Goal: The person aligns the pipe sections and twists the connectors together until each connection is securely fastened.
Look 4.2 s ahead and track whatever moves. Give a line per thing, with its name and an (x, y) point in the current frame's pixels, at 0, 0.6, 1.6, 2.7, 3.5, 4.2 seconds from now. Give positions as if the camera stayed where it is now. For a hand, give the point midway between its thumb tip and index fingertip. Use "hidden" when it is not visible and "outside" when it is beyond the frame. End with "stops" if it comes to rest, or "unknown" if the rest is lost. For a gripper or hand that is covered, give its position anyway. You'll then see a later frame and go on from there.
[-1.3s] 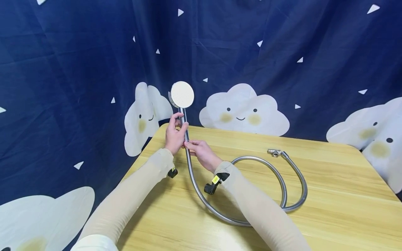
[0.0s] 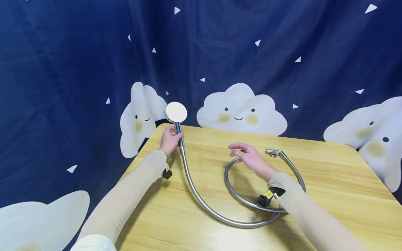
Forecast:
chrome shower head with white face: (177, 118) (177, 128) (177, 134) stops
left hand: (178, 130) (179, 140) (178, 148) (178, 145) (196, 134) (223, 134)
right hand: (230, 150) (255, 158) (268, 163) (287, 161) (298, 161) (301, 160)

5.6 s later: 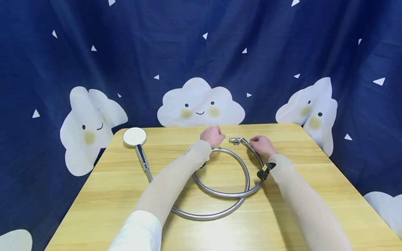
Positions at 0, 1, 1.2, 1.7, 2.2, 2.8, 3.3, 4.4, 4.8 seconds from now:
small chrome connector fitting: (235, 141) (235, 141) (235, 141) (235, 141) (235, 141) (238, 140) (238, 141) (234, 133) (233, 122)
left hand: (222, 136) (225, 137) (227, 138) (231, 140) (237, 137) (235, 144) (234, 146) (235, 136) (236, 123)

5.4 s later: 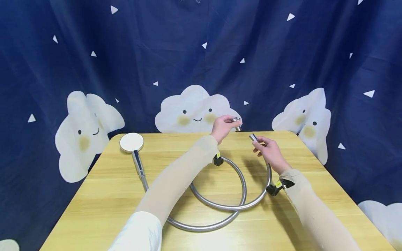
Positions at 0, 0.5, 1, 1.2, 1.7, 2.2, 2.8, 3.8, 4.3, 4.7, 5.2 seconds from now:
right hand: (252, 141) (251, 138) (249, 134) (248, 134) (247, 134) (248, 136) (248, 138) (248, 139) stops

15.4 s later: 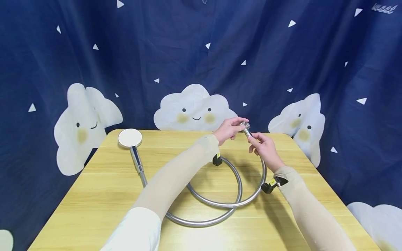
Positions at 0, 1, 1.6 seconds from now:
small chrome connector fitting: (246, 125) (241, 139) (237, 143)
left hand: (247, 124) (229, 131) (222, 134)
right hand: (248, 138) (245, 148) (241, 152)

